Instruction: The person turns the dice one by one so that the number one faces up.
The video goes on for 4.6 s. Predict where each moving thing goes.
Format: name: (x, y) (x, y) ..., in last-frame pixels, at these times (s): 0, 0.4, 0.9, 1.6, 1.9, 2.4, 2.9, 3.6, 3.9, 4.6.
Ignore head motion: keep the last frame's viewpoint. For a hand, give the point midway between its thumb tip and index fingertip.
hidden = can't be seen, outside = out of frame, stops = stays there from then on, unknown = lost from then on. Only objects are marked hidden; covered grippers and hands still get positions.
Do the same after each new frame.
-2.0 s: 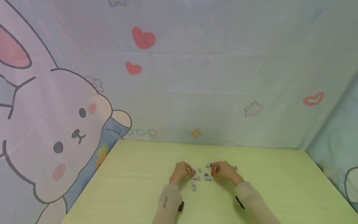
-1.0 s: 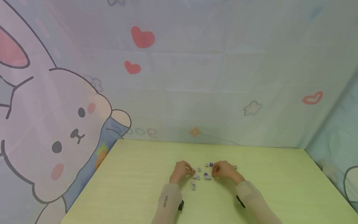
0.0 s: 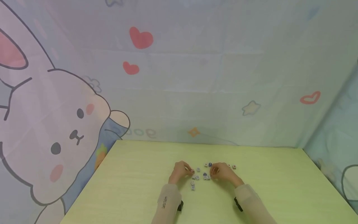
red die: (212, 175) (211, 175) (213, 175) (213, 174) (213, 175) (215, 175) (225, 173) (235, 171) stops
right hand: (208, 171) (207, 172) (209, 171) (209, 172) (209, 172) (210, 172) (220, 170) (230, 168) (230, 169) (216, 167)

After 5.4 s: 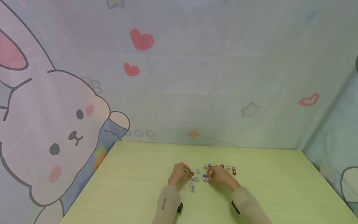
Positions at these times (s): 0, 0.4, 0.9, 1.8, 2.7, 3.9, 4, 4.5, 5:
white die: (208, 179) (209, 179) (209, 179) (208, 178) (209, 178) (214, 176) (217, 173) (229, 169) (229, 172)
right hand: (205, 175) (206, 175) (205, 174) (204, 175) (205, 175) (210, 172) (213, 171) (224, 167) (225, 169)

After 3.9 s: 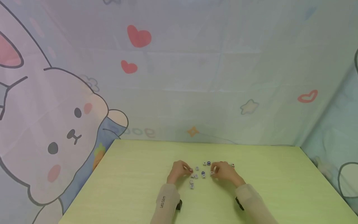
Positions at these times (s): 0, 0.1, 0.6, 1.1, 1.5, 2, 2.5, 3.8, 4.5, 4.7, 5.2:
white die: (213, 173) (216, 171) (228, 166) (228, 169) (228, 169) stops
white die: (204, 176) (204, 176) (204, 176) (204, 176) (204, 176) (204, 176) (204, 176) (205, 178) (210, 177) (217, 173) (222, 169)
right hand: (209, 170) (212, 168) (223, 164) (224, 166) (223, 166) (212, 168) (201, 172) (201, 175) (207, 173) (214, 169) (218, 166)

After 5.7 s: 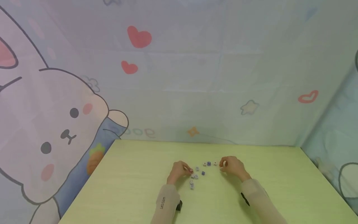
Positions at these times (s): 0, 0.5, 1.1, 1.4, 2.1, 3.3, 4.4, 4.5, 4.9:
right hand: (216, 164) (203, 166) (199, 170) stops

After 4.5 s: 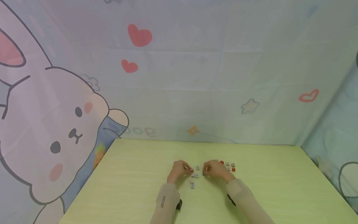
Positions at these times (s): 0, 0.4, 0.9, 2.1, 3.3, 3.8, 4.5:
blue die: (204, 173) (204, 172) (214, 165) (217, 166) stops
right hand: (201, 169) (201, 169) (211, 163) (222, 158) (229, 164) stops

